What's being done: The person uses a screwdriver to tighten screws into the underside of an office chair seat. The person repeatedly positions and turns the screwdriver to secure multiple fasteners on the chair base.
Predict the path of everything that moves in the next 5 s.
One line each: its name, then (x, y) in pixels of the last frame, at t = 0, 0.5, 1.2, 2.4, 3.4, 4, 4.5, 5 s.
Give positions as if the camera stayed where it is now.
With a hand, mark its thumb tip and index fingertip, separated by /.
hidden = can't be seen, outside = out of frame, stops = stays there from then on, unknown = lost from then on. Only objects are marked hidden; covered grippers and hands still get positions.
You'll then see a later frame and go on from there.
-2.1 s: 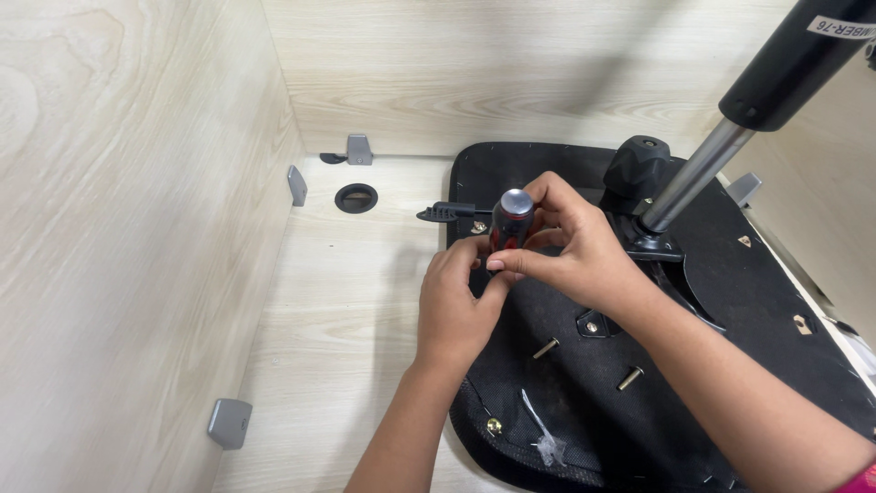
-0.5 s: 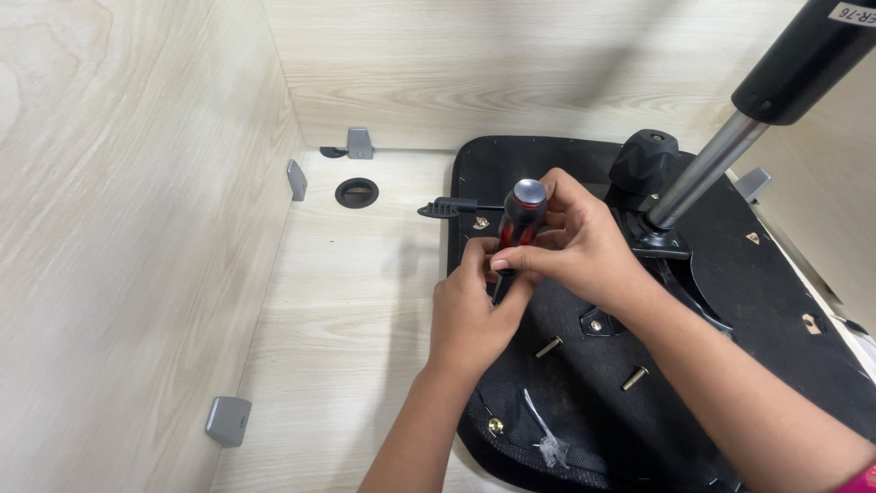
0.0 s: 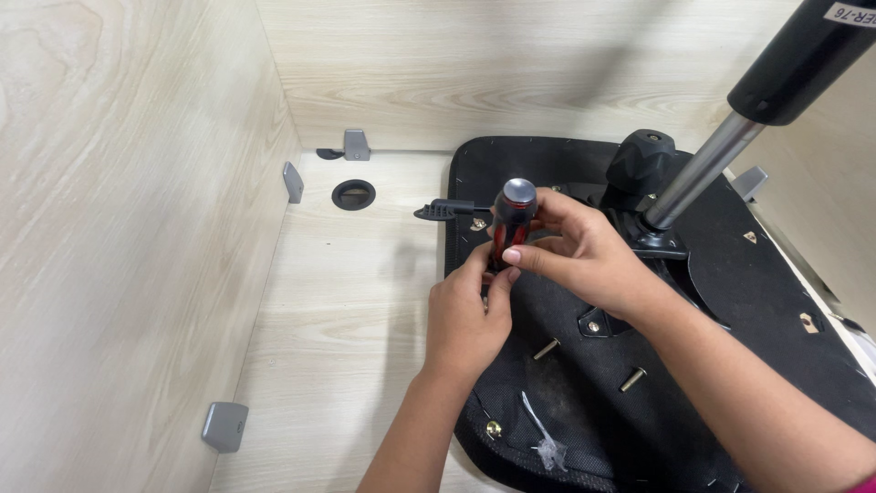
red and black screwdriver: (509, 230) (512, 235) (510, 238) (528, 235) (517, 230) (509, 228) (505, 233) (516, 235)
left hand: (511, 272)/(509, 258) (511, 269)/(499, 253) (522, 270)/(500, 254) (527, 265)/(509, 249) (524, 264)/(504, 247) (513, 271)/(498, 253) (516, 267)/(495, 242) (533, 271)/(507, 252)
right hand: (507, 255)/(498, 219) (487, 265)/(505, 217) (493, 272)/(508, 233) (501, 262)/(517, 222) (516, 250)/(504, 207) (515, 245)/(495, 199) (498, 249)/(484, 194) (494, 258)/(522, 217)

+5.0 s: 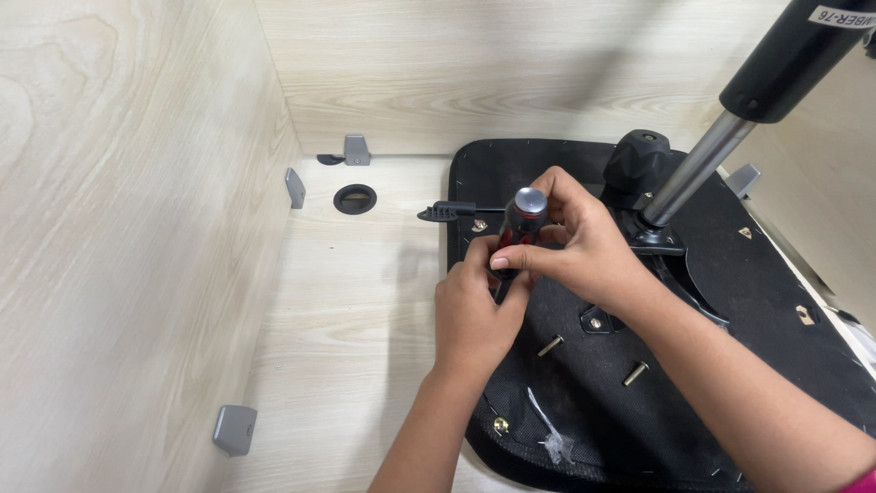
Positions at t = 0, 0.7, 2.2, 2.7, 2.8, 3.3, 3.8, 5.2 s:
red and black screwdriver: (517, 236) (535, 235) (534, 231) (529, 223) (528, 225) (532, 214) (534, 217) (525, 222)
left hand: (535, 270)/(509, 252) (537, 265)/(523, 255) (531, 266)/(507, 250) (534, 261)/(509, 244) (536, 260)/(500, 241) (533, 252)/(515, 242) (541, 252)/(521, 243) (533, 247)/(516, 235)
right hand: (496, 258)/(524, 217) (524, 262)/(514, 224) (506, 256)/(508, 215) (518, 244)/(511, 207) (511, 251)/(518, 215) (527, 232)/(508, 181) (506, 243)/(536, 209) (513, 244)/(517, 197)

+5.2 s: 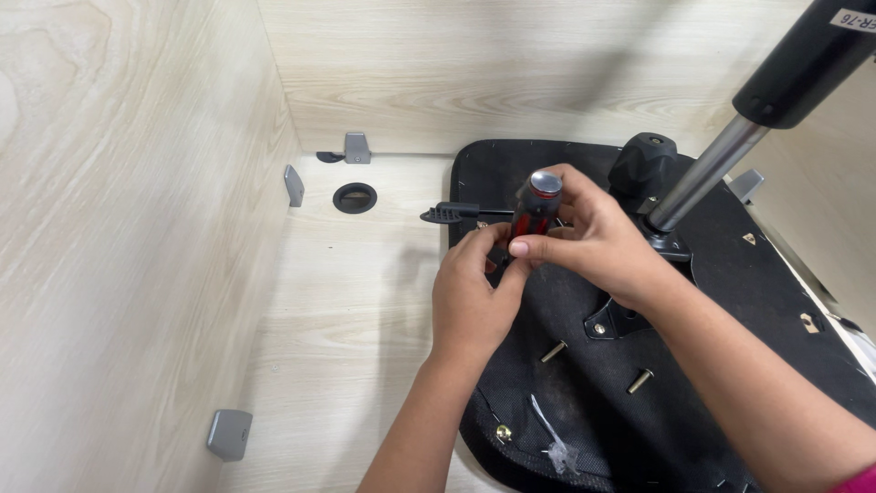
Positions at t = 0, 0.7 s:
left hand: (536, 250)/(519, 236) (525, 264)/(511, 247)

